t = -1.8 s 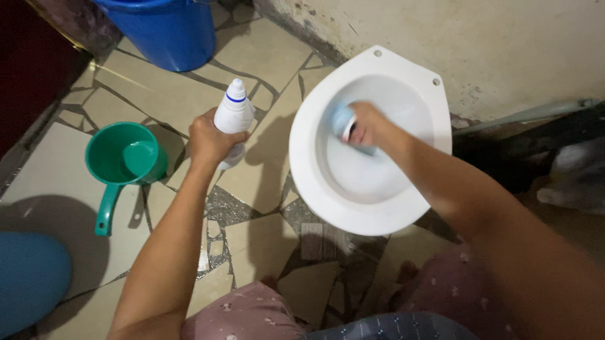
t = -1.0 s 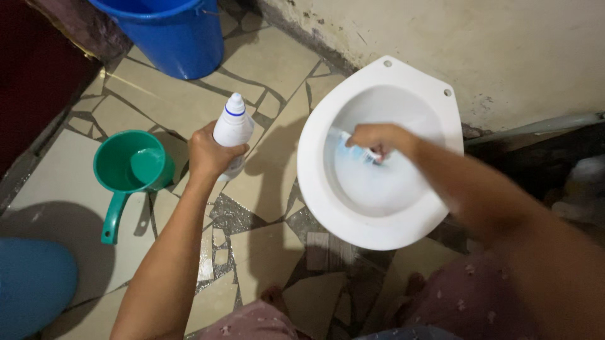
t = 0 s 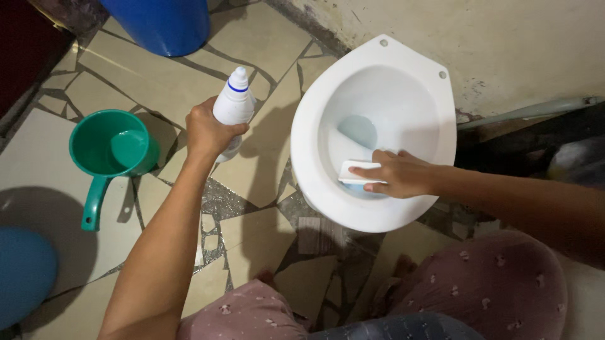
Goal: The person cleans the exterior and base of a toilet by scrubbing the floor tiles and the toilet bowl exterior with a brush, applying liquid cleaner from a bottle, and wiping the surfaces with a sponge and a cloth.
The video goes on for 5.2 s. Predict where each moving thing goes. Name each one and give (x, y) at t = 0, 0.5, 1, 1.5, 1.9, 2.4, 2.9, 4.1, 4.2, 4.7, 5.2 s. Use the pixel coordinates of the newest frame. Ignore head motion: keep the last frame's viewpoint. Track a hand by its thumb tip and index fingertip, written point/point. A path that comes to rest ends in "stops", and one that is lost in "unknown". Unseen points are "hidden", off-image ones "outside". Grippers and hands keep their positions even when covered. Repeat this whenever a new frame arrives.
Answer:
white scrub brush with blue bristles: (359, 175) (348, 137) (337, 102) (397, 76) (399, 79) (359, 93) (374, 172) hidden hidden (407, 140) (396, 102)
white cleaner bottle: (233, 108) (234, 106) (247, 107) (243, 105) (244, 108) (244, 106) (256, 103) (252, 108) (253, 107) (254, 109) (258, 110)
left hand: (246, 127)/(230, 101) (248, 125)/(230, 101) (259, 126)/(244, 102) (257, 123)/(241, 99) (256, 125)/(241, 101) (255, 125)/(241, 99) (266, 123)/(251, 98) (264, 129)/(248, 103) (264, 129)/(248, 103) (266, 130)/(250, 104) (268, 132)/(253, 105)
right hand: (366, 193)/(351, 172) (409, 160)/(409, 143) (348, 81)/(340, 81) (404, 82)/(392, 73) (402, 82)/(386, 77) (373, 89)/(359, 91) (380, 177)/(381, 170) (393, 110)/(400, 107) (390, 126)/(402, 131) (414, 142)/(408, 136) (405, 121)/(406, 117)

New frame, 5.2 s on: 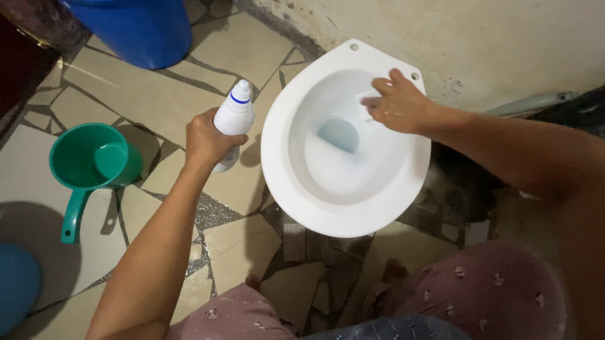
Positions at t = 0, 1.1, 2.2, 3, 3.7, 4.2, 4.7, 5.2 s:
white scrub brush with blue bristles: (372, 102) (358, 146) (347, 181) (351, 83) (377, 103) (387, 157) (364, 36) (350, 39)
right hand: (383, 120)/(385, 116) (367, 161)/(366, 153) (363, 190)/(346, 176) (386, 86)/(354, 88) (389, 109)/(382, 107) (385, 174)/(369, 162) (364, 54)/(370, 29) (360, 55)/(365, 31)

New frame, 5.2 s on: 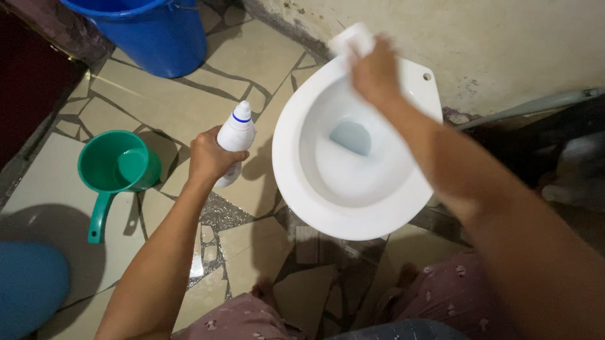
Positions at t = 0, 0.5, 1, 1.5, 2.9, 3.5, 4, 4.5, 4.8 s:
white scrub brush with blue bristles: (353, 44) (377, 45) (326, 114) (318, 128) (369, 191) (261, 100) (398, 56) (395, 188) (313, 208)
white cleaner bottle: (235, 137) (234, 136) (235, 134) (236, 138) (238, 139) (213, 148) (215, 138) (219, 134) (219, 133)
left hand: (246, 156)/(231, 131) (245, 154)/(231, 131) (247, 152)/(231, 130) (247, 155)/(232, 132) (248, 159)/(234, 136) (230, 165)/(212, 146) (233, 152)/(214, 135) (237, 150)/(220, 131) (236, 151)/(218, 131)
right hand: (363, 59)/(368, 36) (351, 76)/(360, 45) (320, 117)/(340, 103) (314, 130)/(330, 112) (378, 203)/(364, 180) (275, 118)/(259, 90) (403, 75)/(397, 54) (399, 202)/(388, 190) (321, 221)/(296, 212)

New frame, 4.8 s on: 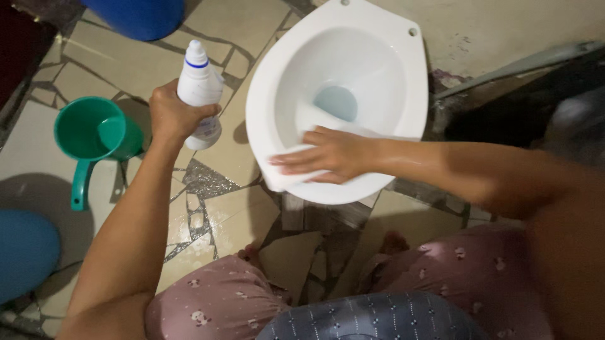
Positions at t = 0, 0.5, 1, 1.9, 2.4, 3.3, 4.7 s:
white scrub brush with blue bristles: (295, 169) (254, 31) (243, 33) (228, 66) (262, 97) (304, 136) outside
white cleaner bottle: (199, 92) (152, 108) (177, 94) (182, 96) stops
left hand: (217, 109)/(197, 88) (177, 114)/(157, 104) (203, 97)/(176, 93) (217, 74)/(240, 88) (308, 134)/(312, 127) (299, 120)/(312, 121) (329, 6)/(336, 21)
right hand: (304, 183)/(277, 171) (259, 40)/(253, 24) (246, 17)/(218, 21) (228, 49)/(225, 44) (265, 65)/(250, 22) (281, 61)/(267, 38) (389, 40)/(418, 11)

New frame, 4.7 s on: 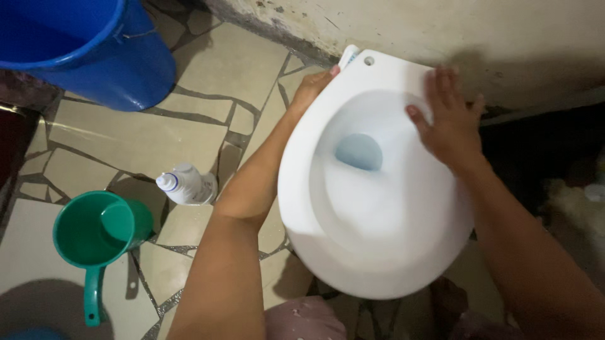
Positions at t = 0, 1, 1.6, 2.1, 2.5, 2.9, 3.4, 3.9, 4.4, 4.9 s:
white scrub brush with blue bristles: (347, 59) (247, 190) (271, 192) (271, 207) (285, 231) (320, 211) (313, 207) (318, 221) (315, 220) (155, 293)
left hand: (337, 72)/(345, 82) (246, 185)/(257, 190) (272, 196)/(269, 181) (269, 221)/(258, 199) (288, 237)/(285, 222) (313, 215)/(312, 208) (306, 202)/(309, 192) (317, 234)/(301, 217) (309, 229)/(298, 216) (140, 312)/(148, 312)
right hand: (413, 105)/(439, 68) (301, 80)/(298, 58) (312, 76)/(305, 58) (309, 76)/(302, 66) (297, 106)/(305, 100) (274, 165)/(266, 125) (262, 194)/(248, 153) (272, 191)/(258, 150) (242, 210)/(226, 169) (206, 250)/(201, 226)

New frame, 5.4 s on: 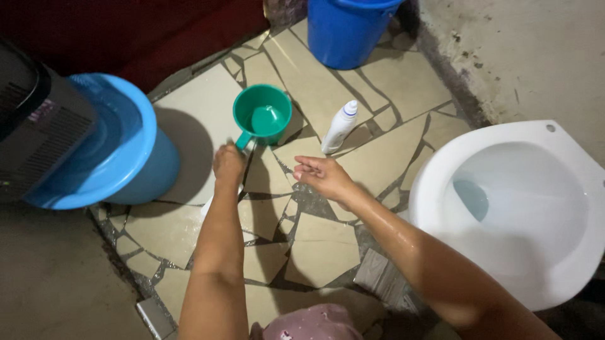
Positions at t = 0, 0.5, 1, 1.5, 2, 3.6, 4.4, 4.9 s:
green plastic water dipper: (262, 114) outside (470, 3) outside (359, 9) (440, 18) (431, 27) (416, 30)
left hand: (243, 152)/(231, 142) (314, 45)/(313, 59) (378, 28)/outside (353, 26)/(362, 19) (351, 28)/(358, 22) (380, 37)/(380, 42) (424, 13)/(433, 36) (396, 51)/(385, 31)
right hand: (297, 175)/(298, 158) (352, 56)/(340, 57) (469, 33)/(450, 46) (420, 9)/outside (378, 20)/(385, 14) outside (477, 44)/(470, 37) (454, 65)/(438, 68)

